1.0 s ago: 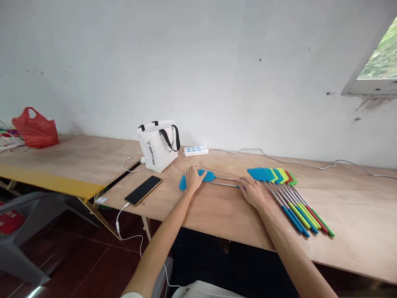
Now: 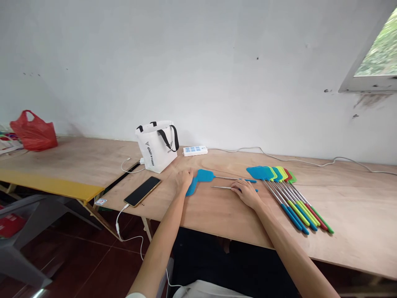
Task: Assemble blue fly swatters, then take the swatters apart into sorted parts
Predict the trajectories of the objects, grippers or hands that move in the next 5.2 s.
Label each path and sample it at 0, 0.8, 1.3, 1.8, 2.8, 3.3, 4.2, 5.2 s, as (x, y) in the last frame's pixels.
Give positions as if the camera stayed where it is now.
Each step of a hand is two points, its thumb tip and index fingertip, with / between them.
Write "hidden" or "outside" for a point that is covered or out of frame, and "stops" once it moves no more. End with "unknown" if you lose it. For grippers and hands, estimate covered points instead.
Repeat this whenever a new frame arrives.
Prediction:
blue fly swatter head: (192, 186) (200, 177) (207, 176) (207, 176) (208, 177) (215, 181) (214, 182) (205, 181)
telescopic swatter rod with blue grip: (236, 189) (239, 186) (240, 186) (240, 187) (243, 188) (250, 194) (249, 193) (237, 186)
left hand: (192, 168)/(191, 177) (196, 164)/(195, 173) (199, 163)/(201, 171) (200, 163)/(201, 172) (205, 166)/(204, 173) unknown
right hand: (233, 188)/(231, 189) (235, 186)/(230, 183) (235, 185)/(231, 185) (235, 185)/(231, 185) (235, 186)/(232, 185) (232, 188)/(229, 185) (231, 188)/(227, 188) (239, 183)/(234, 182)

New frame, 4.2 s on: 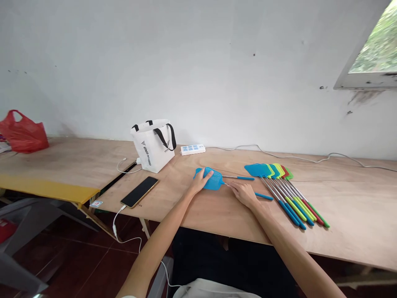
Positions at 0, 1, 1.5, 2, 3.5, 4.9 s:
blue fly swatter: (224, 176) (224, 176) (224, 176) (220, 180) (222, 188) (222, 188)
blue fly swatter head: (213, 180) (204, 180) (202, 181) (202, 184) (199, 191) (199, 191)
telescopic swatter rod with blue grip: (247, 191) (235, 185) (235, 184) (234, 185) (235, 193) (235, 193)
left hand: (212, 172)/(210, 175) (199, 170)/(200, 171) (197, 171)/(199, 171) (200, 173)/(201, 172) (195, 171)/(194, 177) (195, 170)/(194, 177)
right hand: (230, 186)/(226, 186) (237, 181)/(233, 180) (254, 176)/(253, 178) (251, 180)/(249, 181) (257, 183)/(253, 184) (258, 181)/(254, 180)

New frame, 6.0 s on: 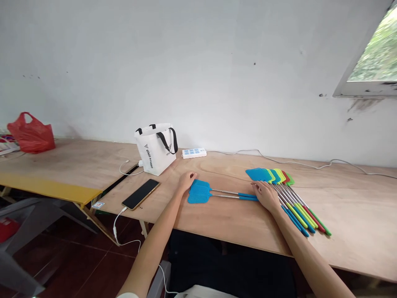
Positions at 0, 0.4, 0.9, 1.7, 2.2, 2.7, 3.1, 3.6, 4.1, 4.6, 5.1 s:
blue fly swatter head: (199, 195) (199, 195) (200, 193) (210, 170) (191, 172) (158, 167) (186, 173) (211, 173) (207, 169) (205, 177) (199, 172)
telescopic swatter rod with blue grip: (236, 197) (235, 198) (237, 196) (240, 196) (238, 205) (232, 191) (244, 198) (236, 204) (237, 202) (238, 205) (235, 202)
left hand: (196, 173)/(195, 180) (196, 174)/(196, 180) (197, 174)/(195, 180) (223, 188)/(230, 191) (211, 180)/(218, 190) (180, 167)/(186, 174) (211, 178)/(221, 185) (232, 189)/(241, 200) (231, 189)/(238, 195) (235, 195)/(238, 203) (219, 182)/(229, 196)
right hand: (254, 186)/(251, 185) (233, 198)/(232, 196) (232, 196)/(229, 198) (242, 200)/(238, 195) (237, 204)/(236, 209) (270, 203)/(267, 203) (252, 203)/(247, 203) (237, 207)/(233, 205) (239, 208)/(238, 212) (238, 210)/(236, 208) (239, 208)/(241, 214)

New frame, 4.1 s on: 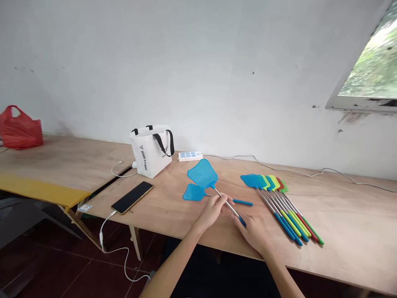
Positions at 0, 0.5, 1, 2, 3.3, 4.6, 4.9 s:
blue fly swatter head: (203, 174) (200, 182) (195, 177) (156, 184) (156, 197) (148, 187) (150, 185)
telescopic swatter rod with blue grip: (232, 209) (233, 212) (230, 209) (222, 208) (224, 219) (231, 206) (230, 208)
left hand: (227, 195)/(233, 202) (231, 202)/(233, 210) (215, 188)/(225, 202) (182, 176)/(187, 197) (197, 196)/(210, 214) (169, 175)/(178, 196) (181, 178)/(186, 196)
right hand: (234, 215)/(233, 220) (233, 217)/(231, 215) (235, 215)/(235, 221) (243, 216)/(243, 222) (242, 226)/(247, 239) (264, 214)/(264, 219) (261, 217)/(265, 228)

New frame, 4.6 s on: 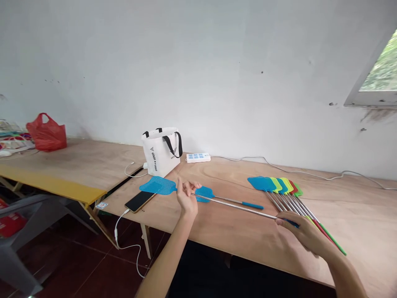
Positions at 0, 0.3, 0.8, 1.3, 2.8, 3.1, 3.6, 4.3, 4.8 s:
blue fly swatter head: (158, 186) (160, 184) (194, 188) (192, 192) (202, 182) (206, 184) (200, 180) (204, 181) (198, 202)
telescopic swatter rod with blue grip: (241, 208) (240, 210) (231, 220) (229, 217) (237, 211) (238, 211) (234, 209) (236, 208) (240, 214)
left hand: (178, 175)/(187, 195) (189, 178)/(194, 196) (219, 191)/(231, 212) (224, 197)/(234, 219) (224, 194)/(233, 202) (227, 195)/(236, 203) (217, 190)/(226, 200) (241, 210)/(241, 214) (245, 221)/(243, 228)
right hand: (276, 217)/(275, 222) (273, 220)/(277, 232) (236, 221)/(240, 235) (233, 220)/(231, 226) (239, 215)/(237, 218) (240, 215)/(237, 211) (238, 213)/(235, 215) (243, 214)/(240, 214) (250, 222)/(237, 211)

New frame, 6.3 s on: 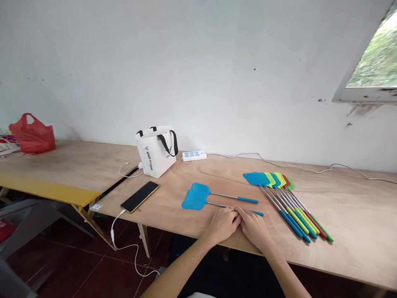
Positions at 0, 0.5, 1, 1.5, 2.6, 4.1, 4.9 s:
blue fly swatter: (223, 195) (222, 196) (227, 192) (223, 193) (218, 187) (234, 204) (233, 190)
left hand: (241, 216)/(241, 221) (242, 215)/(243, 221) (242, 217)/(240, 224) (223, 190)/(233, 198) (186, 170)/(196, 178) (238, 198)/(247, 209) (207, 176)/(215, 184)
right hand: (245, 218)/(234, 212) (243, 207)/(238, 203) (243, 196)/(244, 198) (246, 208)/(242, 205) (274, 207)/(271, 206) (251, 219)/(251, 222) (282, 210)/(280, 209)

